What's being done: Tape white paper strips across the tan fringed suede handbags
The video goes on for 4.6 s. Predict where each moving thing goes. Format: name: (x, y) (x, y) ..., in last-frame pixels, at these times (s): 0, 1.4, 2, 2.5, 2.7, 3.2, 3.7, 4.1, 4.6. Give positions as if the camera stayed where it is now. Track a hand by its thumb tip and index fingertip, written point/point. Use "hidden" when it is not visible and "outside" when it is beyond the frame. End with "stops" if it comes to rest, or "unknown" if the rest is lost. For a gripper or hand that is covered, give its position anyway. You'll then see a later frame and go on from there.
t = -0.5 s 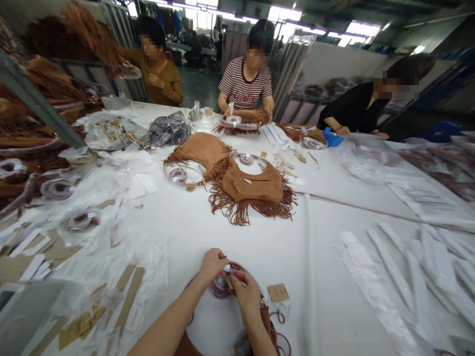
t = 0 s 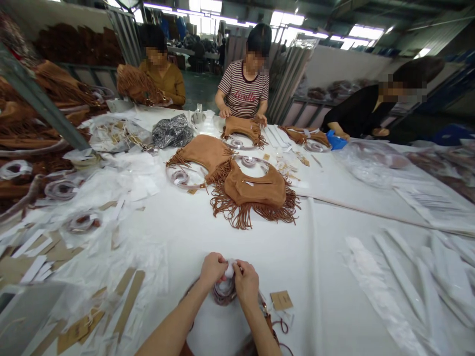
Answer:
tan fringed suede handbag: (249, 348) (181, 341) (180, 341) (183, 340) (182, 340) (182, 339) (179, 336) (178, 339) (181, 341)
left hand: (226, 265)/(226, 266) (223, 255)/(226, 255) (222, 250)/(227, 250) (223, 248)/(228, 248) (223, 248)/(228, 248) (224, 251)/(229, 252) (224, 263)/(229, 258) (223, 267)/(228, 264) (221, 266)/(227, 267)
right hand: (236, 263)/(232, 262) (227, 271)/(225, 267) (229, 268)/(222, 263) (228, 266)/(223, 260) (227, 265)/(222, 261) (227, 263)/(224, 258) (229, 262)/(227, 263) (227, 264)/(222, 263) (229, 267)/(223, 262)

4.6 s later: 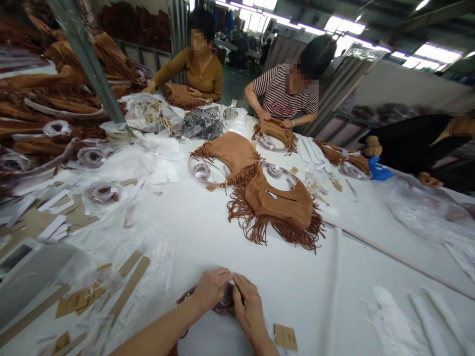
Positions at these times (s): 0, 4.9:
tan fringed suede handbag: (174, 350) (260, 346)

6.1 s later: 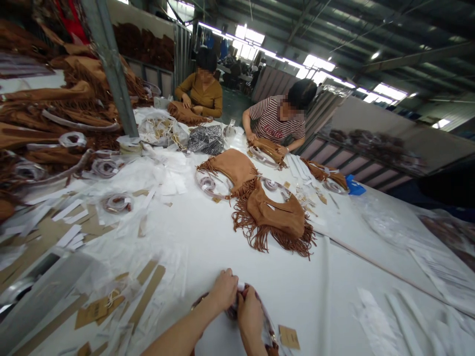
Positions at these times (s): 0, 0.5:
tan fringed suede handbag: (272, 350) (188, 355)
right hand: (243, 292)/(243, 293) (248, 291)/(238, 277)

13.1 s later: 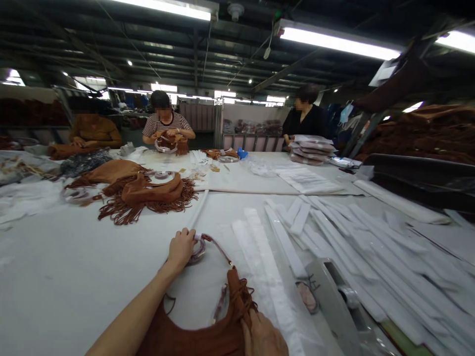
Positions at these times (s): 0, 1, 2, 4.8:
tan fringed suede handbag: (204, 341) (192, 341) (201, 335) (202, 331)
coiled strap in clear wrap: (196, 250) (199, 231) (197, 235) (197, 235)
left hand: (194, 240)/(194, 237) (197, 235)/(196, 225) outside unknown

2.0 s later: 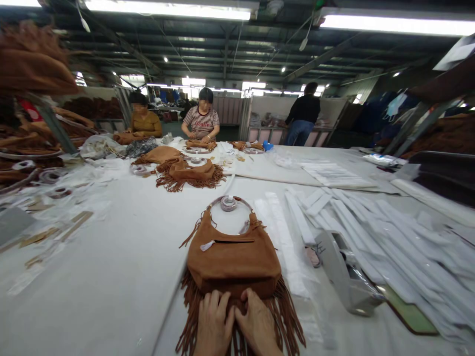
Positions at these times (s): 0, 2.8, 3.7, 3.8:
white paper strip: hidden (307, 261) (236, 326) (237, 327)
right hand: (243, 305)/(242, 301) (307, 237)/(304, 234) (253, 339)/(247, 339) (252, 338)/(247, 338)

